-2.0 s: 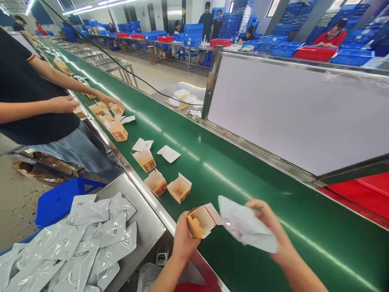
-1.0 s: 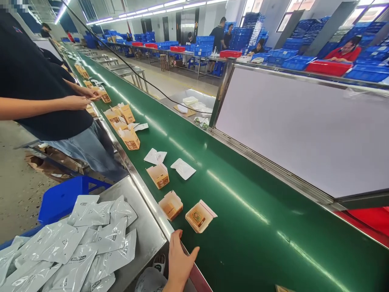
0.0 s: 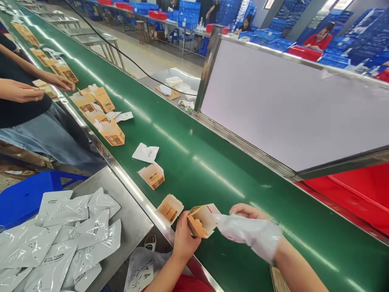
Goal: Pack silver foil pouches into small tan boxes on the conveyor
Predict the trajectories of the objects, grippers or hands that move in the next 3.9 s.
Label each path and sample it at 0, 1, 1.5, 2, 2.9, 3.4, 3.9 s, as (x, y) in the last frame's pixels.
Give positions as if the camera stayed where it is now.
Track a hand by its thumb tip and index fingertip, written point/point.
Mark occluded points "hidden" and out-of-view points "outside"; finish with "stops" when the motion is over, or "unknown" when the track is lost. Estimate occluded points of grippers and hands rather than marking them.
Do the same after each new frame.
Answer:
small tan box: (170, 208) (170, 208) (182, 219) (199, 236) hidden hidden outside
silver foil pouch: (145, 152) (145, 152) (154, 169) (237, 238) hidden hidden hidden
small tan box: (152, 175) (152, 175) (152, 175) (152, 175) (152, 175) (160, 199) (170, 228)
silver foil pouch: hidden hidden hidden hidden hidden (98, 211) (164, 210)
left hand: (195, 234)/(190, 212) (184, 273)/(179, 254) unknown

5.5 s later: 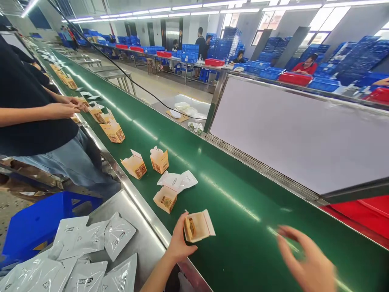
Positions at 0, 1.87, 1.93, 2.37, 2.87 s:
small tan box: (198, 226) hidden hidden outside outside
small tan box: (165, 198) hidden (194, 227) (196, 228) (219, 255)
silver foil pouch: (171, 181) (191, 199) (189, 200) (224, 222) (254, 262)

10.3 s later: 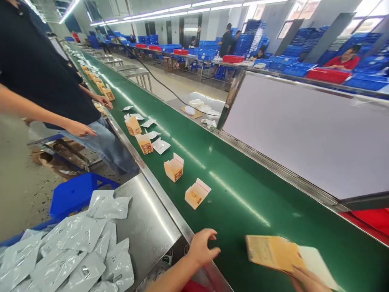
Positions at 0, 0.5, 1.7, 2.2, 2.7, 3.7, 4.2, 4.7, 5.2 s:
small tan box: (280, 254) hidden outside outside hidden hidden hidden hidden hidden
small tan box: (198, 194) (210, 202) (232, 239) (295, 289) hidden hidden hidden hidden hidden
small tan box: (174, 168) (174, 168) (174, 168) (174, 168) (182, 176) (204, 195) hidden hidden hidden
silver foil pouch: (160, 146) (160, 146) (160, 146) (160, 146) (160, 146) (211, 203) hidden hidden hidden
small tan box: (145, 143) (145, 143) (145, 143) (145, 143) (145, 143) (145, 143) (145, 143) (187, 187) (181, 184)
silver foil pouch: (153, 135) (153, 135) (153, 135) (153, 135) (153, 135) (153, 135) (153, 135) (153, 135) (204, 168)
left hand: (217, 249)/(217, 234) (210, 220)/(200, 191) (222, 245)/(232, 226) (220, 245)/(217, 229) unknown
right hand: (288, 269)/(284, 273) (152, 230)/(150, 221) (248, 266)/(232, 253) outside/(273, 280) (211, 177)/(205, 173) (213, 200)/(208, 198) unknown

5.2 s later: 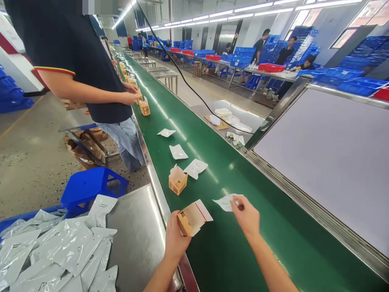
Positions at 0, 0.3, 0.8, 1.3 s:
small tan box: (193, 219) (211, 259) outside hidden
silver foil pouch: (227, 202) (223, 259) hidden hidden
small tan box: (177, 180) (177, 180) (177, 180) (188, 206)
left hand: (187, 231)/(183, 213) (200, 239)/(193, 221) outside/(229, 267) (194, 218)/(178, 201)
right hand: (233, 202)/(233, 200) (227, 260)/(215, 250) outside unknown

